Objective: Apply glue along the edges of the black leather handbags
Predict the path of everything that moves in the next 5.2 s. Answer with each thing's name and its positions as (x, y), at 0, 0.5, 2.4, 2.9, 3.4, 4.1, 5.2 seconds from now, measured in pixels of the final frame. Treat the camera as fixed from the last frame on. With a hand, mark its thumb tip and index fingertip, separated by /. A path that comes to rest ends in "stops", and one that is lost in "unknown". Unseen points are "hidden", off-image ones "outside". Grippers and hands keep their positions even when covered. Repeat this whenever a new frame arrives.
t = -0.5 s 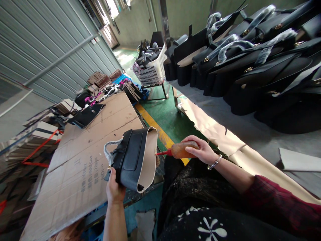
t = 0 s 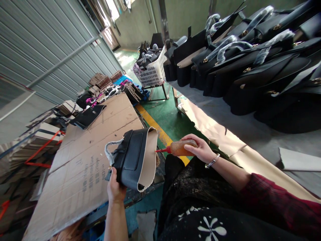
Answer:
black leather handbag: (134, 157) (135, 157) (136, 158) (137, 158) (138, 159) (137, 159) (125, 150)
glue bottle with red nozzle: (181, 148) (182, 161) (186, 172) (185, 172) (187, 182) (188, 177) (198, 165)
right hand: (184, 146)/(183, 142) (186, 159)/(184, 153) (191, 169)/(189, 163) (188, 171)/(186, 164) (190, 177)/(189, 172) (192, 175)/(190, 170) (206, 159)/(198, 159)

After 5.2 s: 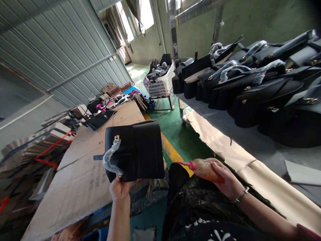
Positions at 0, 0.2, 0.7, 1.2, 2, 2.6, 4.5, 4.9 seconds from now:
black leather handbag: (134, 151) (131, 156) (136, 168) (139, 167) (139, 168) (139, 169) (143, 168) (142, 166)
glue bottle with red nozzle: (205, 169) (198, 169) (195, 165) (189, 170) (190, 174) (191, 178) (171, 186) (163, 179)
left hand: (119, 175)/(115, 169) (120, 180)/(117, 174) (117, 190)/(115, 183) (117, 188)/(120, 184) (118, 188)/(120, 182) (118, 189)/(119, 183) (124, 195)/(124, 186) (125, 195)/(124, 191)
right hand: (213, 164)/(205, 164) (205, 164)/(202, 161) (199, 162)/(196, 158) (193, 169)/(190, 165) (194, 174)/(191, 170) (195, 178)/(191, 174) (179, 176)/(173, 173) (170, 172)/(165, 167)

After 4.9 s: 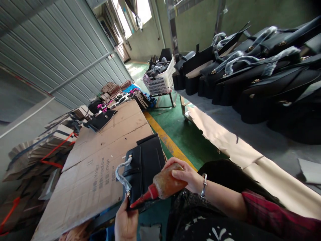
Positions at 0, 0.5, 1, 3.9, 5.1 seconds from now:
black leather handbag: (144, 166) (146, 161) (140, 140) hidden (146, 154)
glue bottle with red nozzle: (167, 182) (165, 179) (204, 159) (211, 162) (215, 165)
left hand: (129, 197)/(128, 192) (126, 177)/(127, 173) (120, 159)/(118, 152) unknown
right hand: (174, 175)/(168, 170) (172, 170)/(165, 164) (216, 151)/(204, 149) (219, 159)/(214, 154) (221, 164)/(216, 159)

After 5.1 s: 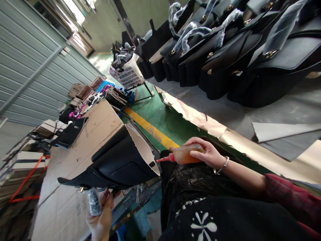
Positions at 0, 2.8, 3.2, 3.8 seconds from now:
black leather handbag: (121, 162) (120, 160) (121, 169) (118, 173)
glue bottle with red nozzle: (186, 155) (188, 151) (174, 147) (174, 149)
left hand: (111, 196)/(107, 193) (109, 192)/(107, 203) (114, 192)/(111, 204) (113, 194)/(107, 206)
right hand: (189, 153)/(186, 147) (191, 149)/(189, 144) (176, 144)/(175, 140) (176, 146)/(175, 143)

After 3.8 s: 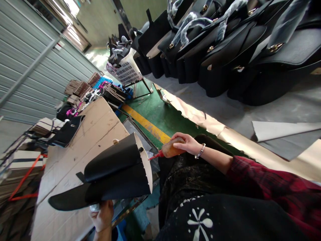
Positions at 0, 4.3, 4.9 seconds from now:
black leather handbag: (115, 173) hidden (133, 177)
glue bottle with red nozzle: (172, 149) (187, 167) (175, 195)
right hand: (173, 146)/(172, 142) (188, 157)/(181, 162) (177, 175)/(166, 180)

